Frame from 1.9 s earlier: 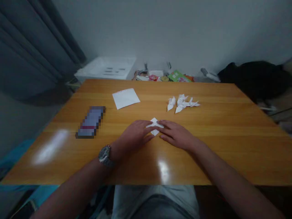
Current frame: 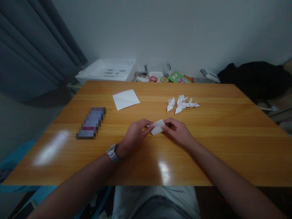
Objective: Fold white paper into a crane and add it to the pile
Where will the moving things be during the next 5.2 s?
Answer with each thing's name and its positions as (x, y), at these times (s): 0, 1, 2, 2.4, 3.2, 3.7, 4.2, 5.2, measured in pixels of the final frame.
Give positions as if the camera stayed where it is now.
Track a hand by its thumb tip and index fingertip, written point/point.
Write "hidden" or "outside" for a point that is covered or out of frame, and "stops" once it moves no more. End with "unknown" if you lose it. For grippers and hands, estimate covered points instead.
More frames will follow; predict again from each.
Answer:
folded white origami paper: (157, 127) (160, 125) (163, 126) (163, 130) (159, 127) (158, 127) (159, 128) (160, 128)
left hand: (154, 127)/(153, 126) (153, 124)/(151, 126) (151, 125)/(149, 127) (157, 137)/(161, 132) (157, 137)/(159, 129) (156, 134)/(157, 129) (156, 144)/(160, 136) (160, 147)/(166, 137)
right hand: (163, 127)/(162, 126) (165, 123)/(165, 124) (167, 122)/(164, 119) (165, 125)/(161, 123) (163, 131)/(160, 126) (165, 131)/(161, 128) (167, 127)/(164, 128) (166, 124)/(166, 125)

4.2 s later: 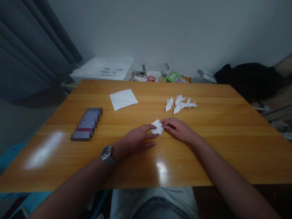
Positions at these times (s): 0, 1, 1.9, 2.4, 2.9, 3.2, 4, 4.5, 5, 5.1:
left hand: (154, 144)/(159, 136) (158, 147)/(164, 137) (159, 147)/(164, 138) (157, 148)/(162, 140) (159, 150)/(165, 136) (159, 149)/(165, 136) (158, 147)/(163, 137) (159, 148)/(163, 137) (157, 152)/(163, 141) (157, 154)/(164, 140)
right hand: (165, 127)/(162, 128) (164, 124)/(164, 125) (163, 124)/(164, 125) (162, 124)/(164, 125) (163, 123)/(164, 125) (162, 123)/(164, 125) (164, 125)/(164, 124) (166, 121)/(165, 122) (163, 124)/(164, 121) (163, 124)/(164, 122)

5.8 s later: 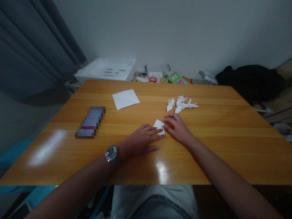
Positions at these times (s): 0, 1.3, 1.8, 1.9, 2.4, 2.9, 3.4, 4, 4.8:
left hand: (159, 149)/(165, 137) (155, 134)/(157, 131) (156, 137)/(155, 132) (156, 135)/(155, 132) (156, 129)/(153, 129) (156, 128)/(153, 128) (155, 126)/(153, 126) (158, 138)/(161, 129) (158, 139)/(159, 128)
right hand: (165, 125)/(163, 123) (162, 133)/(158, 131) (161, 135)/(157, 131) (161, 135)/(157, 131) (160, 134)/(157, 132) (161, 132)/(157, 130) (161, 131)/(156, 130) (165, 128)/(160, 126) (167, 128)/(159, 123)

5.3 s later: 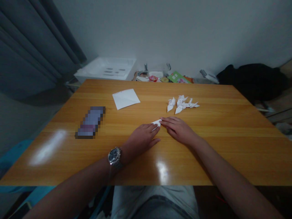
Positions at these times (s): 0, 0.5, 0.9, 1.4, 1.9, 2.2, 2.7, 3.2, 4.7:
left hand: (160, 140)/(160, 128) (160, 139)/(160, 129) (159, 140)/(160, 127) (160, 140)/(161, 128) (160, 139)/(161, 128) (160, 139)/(161, 128) (160, 140)/(160, 127) (159, 141)/(160, 130) (155, 136)/(157, 128)
right hand: (168, 128)/(159, 123) (166, 127)/(160, 120) (167, 124)/(161, 119) (165, 128)/(160, 121) (166, 124)/(160, 118) (167, 123)/(162, 116) (166, 127)/(160, 120) (166, 123)/(161, 117) (163, 135)/(157, 124)

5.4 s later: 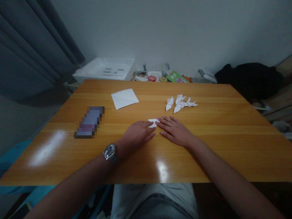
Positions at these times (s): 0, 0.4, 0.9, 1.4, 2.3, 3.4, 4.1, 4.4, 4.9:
folded white origami paper: (153, 123) (155, 125) (156, 128) (156, 128) (156, 125) (157, 128) stops
left hand: (154, 135)/(155, 129) (152, 132)/(154, 128) (154, 129)/(155, 128) (154, 127)/(155, 122) (156, 128)/(154, 123) (155, 127)/(153, 125) stops
right hand: (161, 133)/(155, 123) (162, 130)/(157, 127) (161, 129)/(158, 127) (162, 127)/(158, 128) (161, 125)/(160, 127) (159, 126)/(162, 130) (159, 126)/(159, 126) stops

